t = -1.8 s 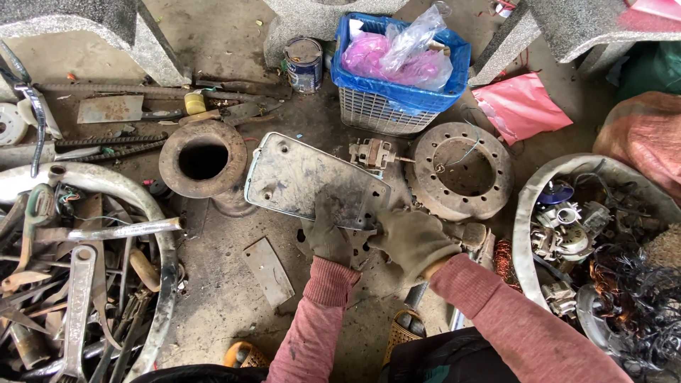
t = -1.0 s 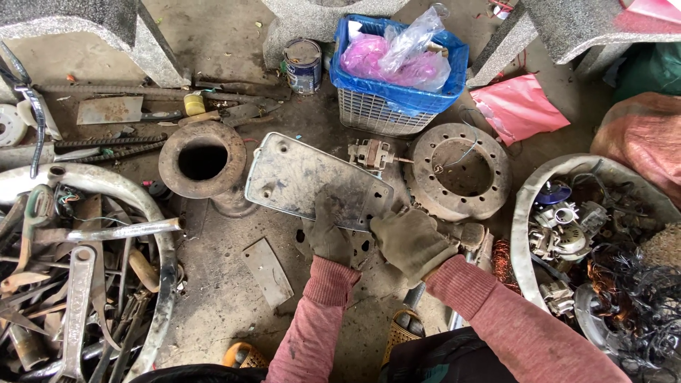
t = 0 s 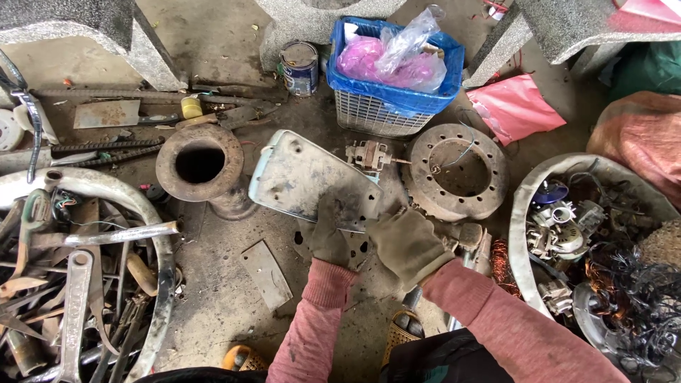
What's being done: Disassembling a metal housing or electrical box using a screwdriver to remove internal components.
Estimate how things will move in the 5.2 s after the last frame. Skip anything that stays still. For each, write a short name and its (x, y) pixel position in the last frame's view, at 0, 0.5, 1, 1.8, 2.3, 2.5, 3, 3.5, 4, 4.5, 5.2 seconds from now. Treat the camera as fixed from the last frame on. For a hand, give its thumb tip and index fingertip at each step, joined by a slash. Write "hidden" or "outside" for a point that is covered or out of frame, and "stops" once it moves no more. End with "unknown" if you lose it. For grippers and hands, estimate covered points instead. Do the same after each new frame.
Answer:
grey and light-blue metal housing: (314, 182) (287, 178) (304, 181) (313, 203) (329, 211) (324, 209) (327, 210) (327, 209) (324, 208) stops
screwdriver with black and orange handle: hidden hidden hidden hidden (381, 225) (389, 235) (376, 243) (377, 243) (377, 253) (371, 253) (375, 244)
left hand: (325, 199)/(335, 190) (298, 193)/(303, 177) (295, 190)/(305, 176) (321, 220)/(303, 212) (322, 229)/(310, 211) (318, 227)/(305, 213) (320, 228)/(303, 211) (320, 225)/(306, 212) (320, 224)/(309, 213) stops
right hand: (379, 231)/(382, 234) (670, 249)/(664, 232) unknown

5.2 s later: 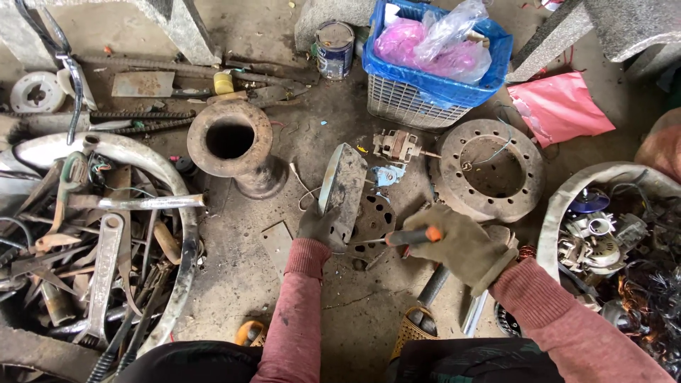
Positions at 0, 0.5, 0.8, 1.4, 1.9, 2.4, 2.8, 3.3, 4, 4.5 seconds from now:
right hand: (410, 253)/(409, 236) (415, 244)/(416, 223) (419, 227)/(424, 225) (416, 231)/(422, 231) (414, 235)/(418, 231) (415, 228)/(420, 223) (410, 231)/(412, 217) (416, 225)/(418, 212) (418, 234)/(420, 228) (414, 234)/(416, 221)

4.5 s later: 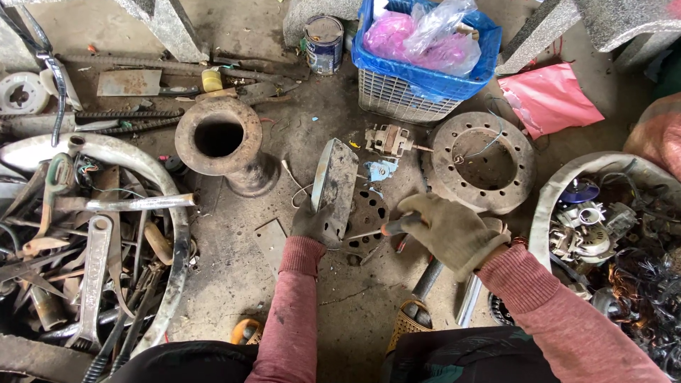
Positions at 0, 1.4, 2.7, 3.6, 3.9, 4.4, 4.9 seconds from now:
grey and light-blue metal housing: (335, 191) (336, 192) (337, 192) (336, 192) (336, 191) (337, 183) (387, 151)
screwdriver with black and orange handle: (390, 228) (393, 227) (392, 225) (388, 224) (388, 224) (431, 241) (407, 214)
left hand: (332, 207)/(324, 198) (332, 207)/(324, 196) (333, 207)/(324, 199) (332, 207)/(324, 197) (332, 207)/(324, 196) (331, 198)/(323, 187) (386, 190)/(367, 167)
right hand: (406, 228)/(407, 216) (408, 234)/(406, 207) (397, 228)/(394, 215) (405, 233)/(403, 202) (401, 228)/(400, 206) (430, 200)/(434, 191) (398, 216)/(403, 213)

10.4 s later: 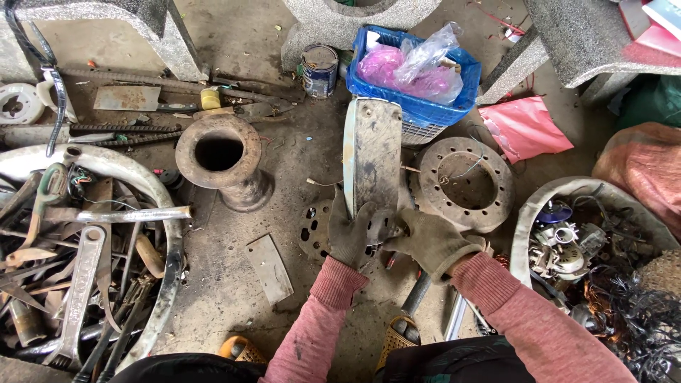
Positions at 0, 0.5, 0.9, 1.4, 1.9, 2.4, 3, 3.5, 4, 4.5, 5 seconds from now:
grey and light-blue metal housing: (371, 170) (346, 169) (337, 164) (337, 183) (327, 201) (338, 213) (339, 197) (307, 139) (302, 138) stops
screwdriver with black and orange handle: (394, 228) (470, 278) (536, 321) (627, 380) (403, 200) (386, 219) (412, 234) (422, 228) stops
left hand: (369, 204)/(349, 181) (347, 200)/(330, 183) (337, 197)/(335, 186) (330, 202)/(326, 193) (321, 212)/(318, 208) (334, 228)/(319, 218) (331, 224)/(323, 202) (318, 196)/(296, 168) (315, 197)/(302, 176) (313, 197)/(284, 172) (313, 197)/(280, 167)
right hand: (389, 244)/(397, 231) (420, 227)/(429, 225) outside/(635, 382) (633, 315)/(621, 297) (436, 159)/(437, 142) (392, 202)/(392, 193) (423, 251)/(412, 240) (437, 258)/(434, 221) (438, 249)/(432, 218) (442, 250)/(433, 222) (444, 240)/(428, 225)

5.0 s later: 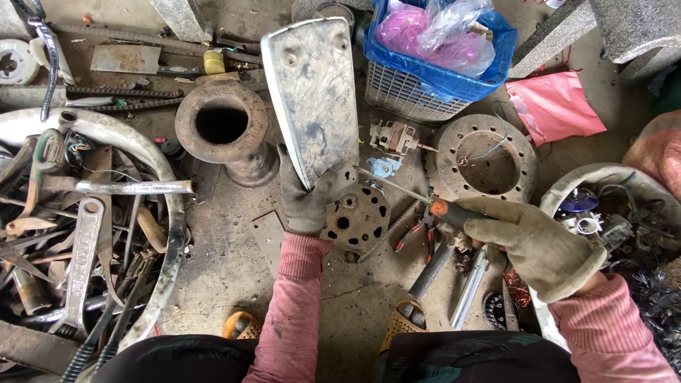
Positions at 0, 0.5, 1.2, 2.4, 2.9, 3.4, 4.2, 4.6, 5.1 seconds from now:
grey and light-blue metal housing: (313, 109) (319, 112) (312, 115) (303, 114) (305, 114) (327, 117) (347, 196) (348, 192) (354, 192)
screwdriver with black and orange handle: (444, 211) (443, 211) (447, 211) (448, 210) (447, 212) (440, 215) (408, 249) (408, 261) (413, 270)
left hand: (326, 175)/(290, 141) (331, 176)/(297, 144) (326, 175)/(297, 142) (323, 174)/(299, 146) (325, 176)/(295, 145) (332, 176)/(291, 143) (344, 225)/(324, 200) (343, 229)/(326, 205) (354, 223)/(334, 197)
right hand: (470, 229)/(451, 212) (469, 226)/(445, 215) (474, 225)/(451, 210) (474, 223)/(450, 210) (474, 226)/(454, 207) (458, 238)/(452, 215) (418, 254)/(413, 258) (419, 270)/(414, 264) (424, 281)/(417, 266)

